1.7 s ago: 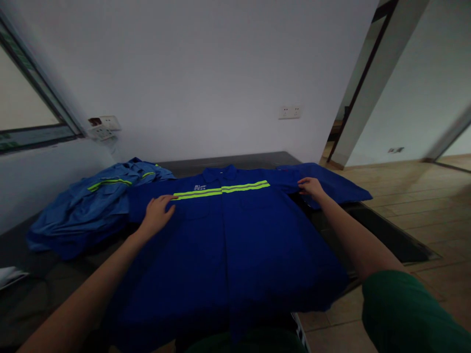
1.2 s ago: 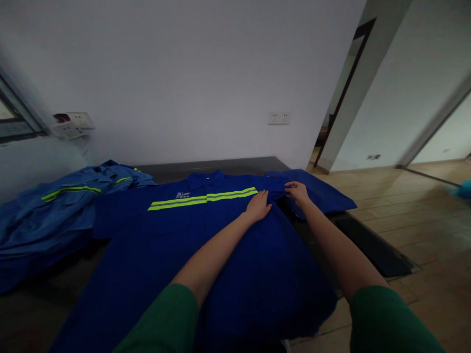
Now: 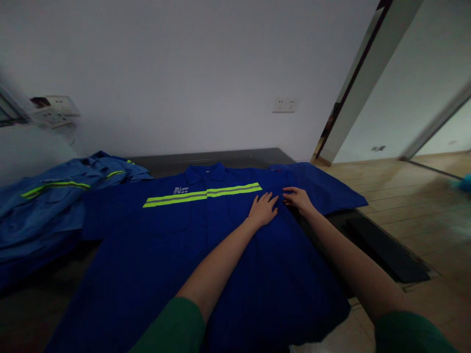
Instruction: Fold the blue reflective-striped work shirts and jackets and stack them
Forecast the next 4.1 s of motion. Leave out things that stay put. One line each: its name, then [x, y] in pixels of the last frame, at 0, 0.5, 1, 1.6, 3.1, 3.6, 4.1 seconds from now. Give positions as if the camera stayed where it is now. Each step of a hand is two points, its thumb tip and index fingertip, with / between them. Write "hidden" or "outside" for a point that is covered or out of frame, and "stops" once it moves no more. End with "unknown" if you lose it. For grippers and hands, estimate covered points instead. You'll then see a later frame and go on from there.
dark blue work shirt with reflective stripes: [207, 238] [206, 239] [207, 239] [208, 238] [212, 246] [211, 248] [209, 247]
left hand: [278, 208]/[279, 198] [280, 212]/[285, 208] [278, 212]/[282, 207] [276, 211]/[282, 200] [101, 226]/[92, 225] [109, 210]/[106, 214] [109, 197]/[106, 195]
right hand: [283, 196]/[282, 191] [283, 198]/[282, 192] [289, 189]/[286, 186] [287, 198]/[286, 197] outside outside outside

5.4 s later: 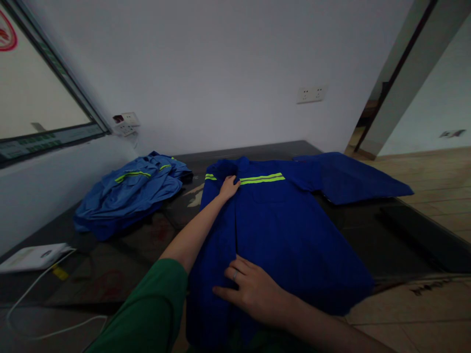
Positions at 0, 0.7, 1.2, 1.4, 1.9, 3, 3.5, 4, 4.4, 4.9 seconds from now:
dark blue work shirt with reflective stripes: [258, 224] [252, 227] [252, 229] [254, 228] [253, 229] [254, 230] [253, 222] [248, 213] [257, 209] [253, 206]
left hand: [242, 183]/[241, 182] [174, 314]/[174, 304] unknown
right hand: [226, 295]/[212, 289] [217, 325]/[194, 320] [219, 316]/[195, 311] [222, 317]/[197, 314] [225, 308]/[198, 309] [242, 330]/[228, 339] [237, 327]/[232, 325] [247, 202]/[239, 194] [241, 177]/[244, 169] [245, 170]/[247, 168]

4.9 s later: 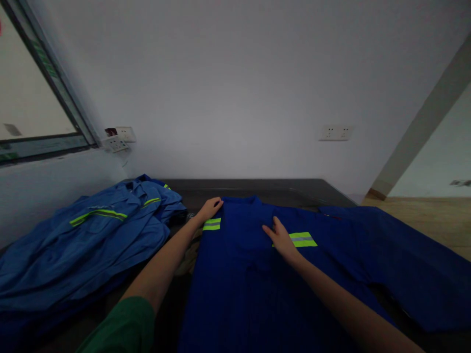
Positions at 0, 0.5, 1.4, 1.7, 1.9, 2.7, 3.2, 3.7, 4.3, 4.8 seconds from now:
dark blue work shirt with reflective stripes: [269, 282] [269, 287] [269, 295] [269, 299] [269, 298] [272, 310] [271, 318] [275, 320] stops
left hand: [223, 202]/[222, 207] [228, 207]/[225, 210] [226, 216]/[225, 208] [233, 221]/[227, 212] [230, 217]/[224, 209] [229, 245]/[230, 233] [232, 248]/[234, 235] [240, 260]/[240, 262] [243, 263]/[240, 261] [236, 250]/[238, 239]
right hand: [261, 226]/[263, 221] [259, 259]/[255, 242] [268, 267]/[261, 250] [271, 267]/[263, 248] [271, 270]/[264, 251] [245, 267]/[242, 258] [238, 269]/[238, 259] [244, 270]/[245, 267] [246, 269]/[245, 260] [251, 262]/[254, 262]

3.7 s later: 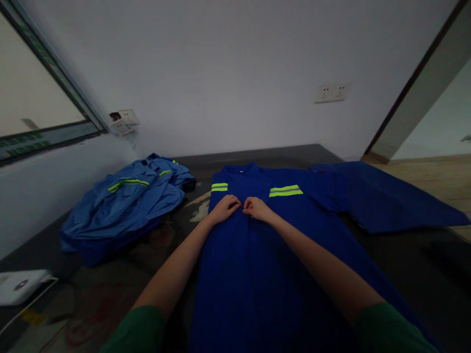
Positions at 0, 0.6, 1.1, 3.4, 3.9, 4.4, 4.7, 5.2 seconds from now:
dark blue work shirt with reflective stripes: [268, 241] [268, 240] [268, 241] [267, 242] [268, 249] [244, 252] [243, 255] [240, 246]
left hand: [240, 205]/[241, 208] [243, 208]/[241, 208] [237, 200]/[238, 193] [330, 198]/[331, 193] [295, 164]/[298, 157] [226, 195]/[222, 184] [230, 200]/[228, 186] [227, 191]/[229, 180]

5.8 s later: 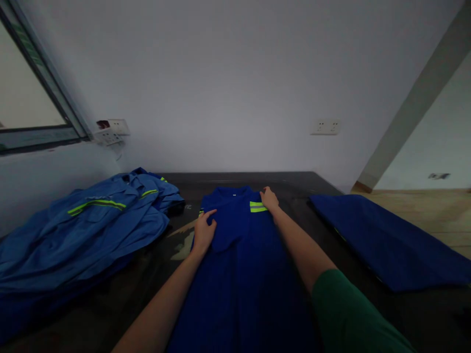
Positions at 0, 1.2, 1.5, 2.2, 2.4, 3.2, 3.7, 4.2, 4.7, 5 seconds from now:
dark blue work shirt with reflective stripes: [237, 263] [235, 272] [235, 269] [235, 271] [236, 275] [237, 287] [235, 287] [235, 287] [241, 314] [244, 327]
left hand: [213, 220]/[217, 210] [212, 221]/[217, 213] [229, 227]/[229, 217] [228, 228]/[228, 217] [230, 226]/[235, 221] [229, 249]/[234, 243] [228, 264]/[232, 263] [236, 276]/[237, 258] outside/[251, 309] outside
right hand: [262, 194]/[265, 191] [259, 196]/[259, 191] [262, 192]/[257, 191] [255, 196]/[249, 196] [239, 241]/[235, 243] [239, 236]/[239, 239] [235, 242]/[233, 244] [235, 244]/[231, 236] [253, 269]/[245, 253] [272, 313]/[263, 281]

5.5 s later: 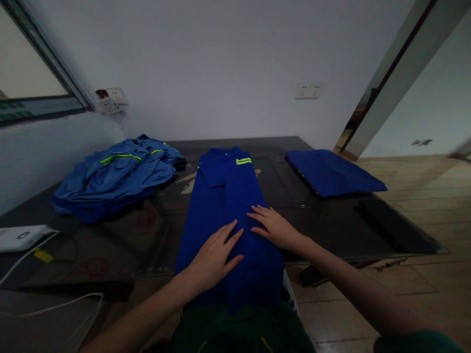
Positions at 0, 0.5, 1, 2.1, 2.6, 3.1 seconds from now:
left hand: [239, 255]/[244, 231] [235, 240]/[238, 230] [238, 292]/[242, 265] [232, 192]/[233, 183] [222, 225]/[232, 215] [186, 283]/[208, 280]
right hand: [253, 228]/[247, 215] [285, 270]/[284, 245] [281, 283]/[279, 259] [280, 304]/[271, 286] [295, 300]/[278, 286] [287, 285]/[271, 275]

